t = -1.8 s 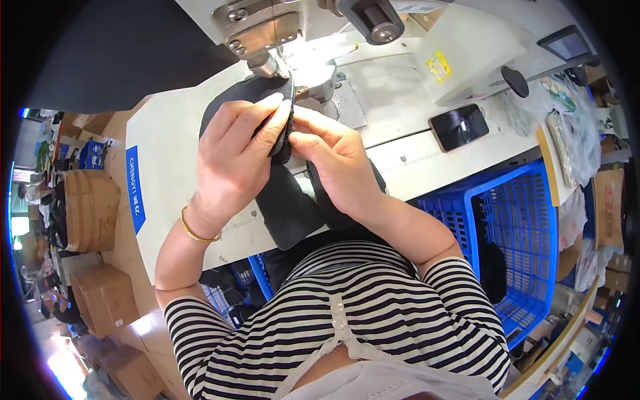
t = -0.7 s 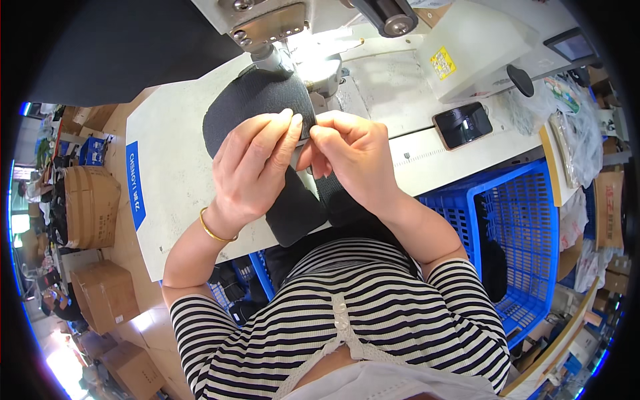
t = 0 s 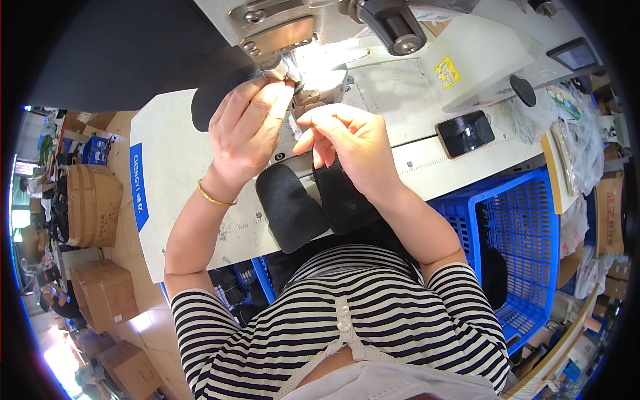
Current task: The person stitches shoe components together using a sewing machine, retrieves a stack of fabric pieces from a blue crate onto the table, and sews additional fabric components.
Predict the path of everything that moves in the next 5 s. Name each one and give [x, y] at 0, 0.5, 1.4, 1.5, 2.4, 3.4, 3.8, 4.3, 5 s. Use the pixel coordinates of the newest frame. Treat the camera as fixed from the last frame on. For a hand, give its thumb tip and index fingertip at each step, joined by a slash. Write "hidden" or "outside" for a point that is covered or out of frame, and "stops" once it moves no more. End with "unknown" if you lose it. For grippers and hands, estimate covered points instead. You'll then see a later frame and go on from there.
black layered shoe tongue: [226, 96] [222, 101] [254, 99] [256, 98] [247, 88] hidden hidden hidden hidden
black foam tongue lining: [291, 208] [291, 208] [291, 208] [291, 208] [291, 208] [291, 208] [297, 201] [284, 186] [265, 159]
black mesh tongue panel: [343, 194] [343, 194] [343, 194] [343, 194] [343, 194] [343, 194] [341, 188] [309, 154] [275, 121]
left hand: [276, 110]/[283, 87] [279, 110]/[284, 88] [271, 138]/[284, 109] [278, 136]/[292, 108] [291, 133]/[299, 100] [282, 189]/[251, 165] [293, 202]/[278, 178] [280, 168]/[274, 146] [254, 141]/[246, 125]
right hand: [317, 117]/[300, 125] [314, 123]/[300, 133] [286, 140]/[280, 149] [291, 142]/[286, 150] [311, 119]/[295, 119] [356, 171]/[375, 140] [365, 167]/[374, 151] [333, 165]/[324, 160] [333, 184]/[334, 176]

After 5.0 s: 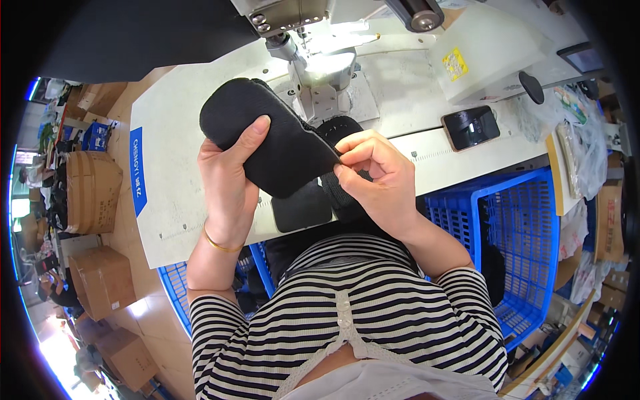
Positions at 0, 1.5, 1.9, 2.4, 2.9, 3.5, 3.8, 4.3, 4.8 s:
black foam tongue lining: [268, 138] [285, 92] [282, 74] [274, 69] [252, 60] [249, 61] [274, 75] [271, 101] [278, 101]
left hand: [256, 122]/[249, 106] [283, 87]/[261, 63] [284, 125]/[296, 97] [280, 124]/[293, 94] [283, 103]/[291, 75] [289, 102]/[292, 85] [266, 98]/[282, 70] [282, 146]/[299, 118] [295, 148]/[313, 133]
right hand: [336, 169]/[337, 161] [319, 111]/[313, 100] [310, 132]/[290, 104] [303, 130]/[282, 97] [293, 120]/[285, 77] [303, 122]/[288, 81] [305, 119]/[290, 87] [317, 138]/[298, 136] [323, 136]/[314, 148]

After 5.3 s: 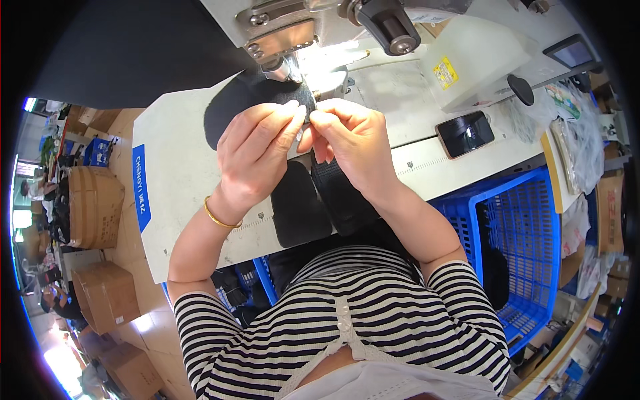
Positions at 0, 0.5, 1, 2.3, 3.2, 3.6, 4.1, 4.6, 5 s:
black foam tongue lining: [250, 100] [225, 102] [238, 96] [273, 119] [263, 102] [278, 120] hidden hidden hidden
black foam tongue lining: [299, 205] [299, 205] [299, 205] [299, 205] [299, 205] [299, 205] [299, 205] [287, 198] [269, 174]
black mesh tongue panel: [343, 195] [343, 195] [343, 195] [343, 195] [343, 195] [343, 195] [346, 174] [394, 135] [310, 153]
left hand: [286, 133]/[295, 112] [281, 118]/[288, 92] [287, 113]/[291, 90] [288, 159]/[305, 133] [287, 139]/[297, 106] [230, 93]/[230, 76] [284, 146]/[254, 127] [282, 175]/[256, 154] [268, 154]/[259, 137]
right hand: [315, 116]/[305, 130] [315, 118]/[302, 126] [309, 130]/[297, 135] [310, 146]/[301, 148] [309, 121]/[295, 130] [335, 161]/[345, 138] [353, 174]/[371, 151] [418, 149]/[438, 128] [339, 182]/[335, 175]

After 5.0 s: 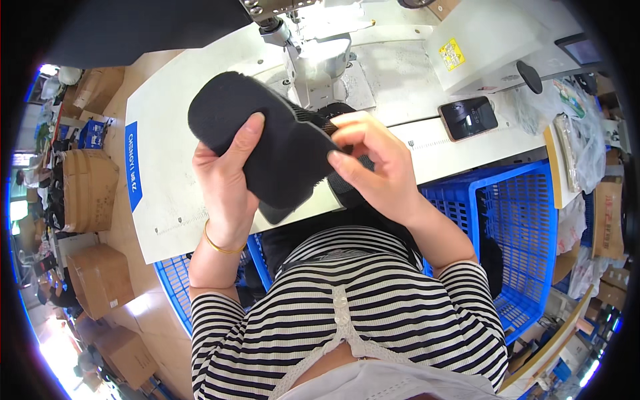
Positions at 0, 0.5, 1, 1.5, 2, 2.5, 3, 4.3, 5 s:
black foam tongue lining: [262, 140] [239, 140] [218, 166] [239, 130] [245, 86] [257, 52] [256, 56] [260, 23] [250, 19]
left hand: [262, 123]/[254, 105] [271, 116]/[260, 102] [260, 118]/[244, 96] [285, 99]/[270, 75] [275, 60]/[271, 45] [257, 35]/[249, 31] [266, 41]/[258, 33] [275, 99]/[286, 68] [281, 87]/[287, 61]
right hand: [338, 155]/[334, 148] [344, 150]/[339, 144] [336, 146]/[331, 134] [344, 151]/[332, 149] [330, 121]/[321, 125] [318, 90]/[309, 100] [312, 91]/[301, 105] [289, 113]/[276, 74] [286, 114]/[278, 66]

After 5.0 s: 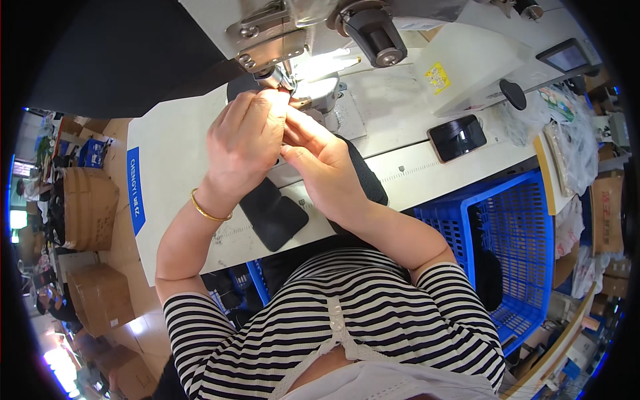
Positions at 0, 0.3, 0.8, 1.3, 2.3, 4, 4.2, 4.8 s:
black foam tongue lining: [244, 90] [260, 97] [257, 118] [261, 129] [222, 108] [260, 116] [254, 107] [269, 123]
left hand: [276, 124]/[281, 100] [256, 107]/[267, 84] [277, 148]/[294, 120] [285, 166]/[294, 157] [270, 119]/[278, 102] [284, 155]/[300, 129] [281, 138]/[293, 112] [266, 143]/[251, 99]
right hand: [282, 151]/[272, 104] [288, 149]/[279, 108] [300, 157]/[285, 139] [307, 163]/[295, 170] [305, 122]/[291, 134] [305, 146]/[292, 143] [305, 138]/[290, 137] [316, 149]/[307, 140]

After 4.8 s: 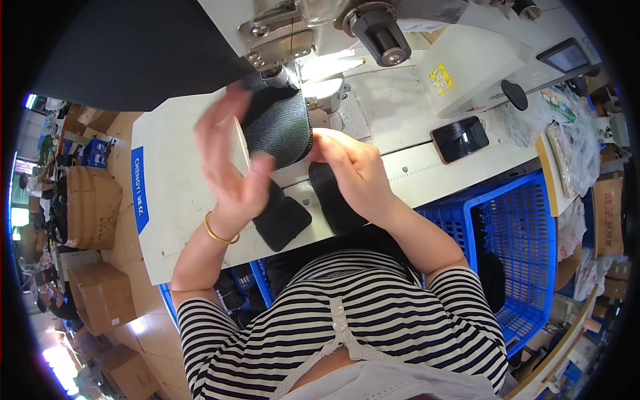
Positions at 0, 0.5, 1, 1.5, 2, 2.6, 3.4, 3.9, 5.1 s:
black foam tongue lining: [280, 217] [280, 217] [269, 198] [275, 174] [267, 149] [270, 113] [289, 103] [279, 102] [260, 86]
black mesh tongue panel: [336, 198] [344, 182] [360, 164] [310, 154] [307, 138] hidden hidden hidden hidden
left hand: [272, 141]/[258, 98] [249, 68]/[238, 55] [260, 188]/[249, 181] [263, 156]/[257, 139] [264, 126]/[254, 112] [259, 72]/[253, 70] [287, 139]/[286, 116] [279, 151]/[291, 124] [282, 124]/[286, 105]
right hand: [321, 148]/[312, 140] [339, 190]/[363, 152] [376, 170]/[384, 150] [337, 195]/[337, 184] [331, 175]/[327, 172] [320, 122]/[314, 143] [312, 135]/[294, 127] [306, 156]/[283, 130] [295, 141]/[282, 103]

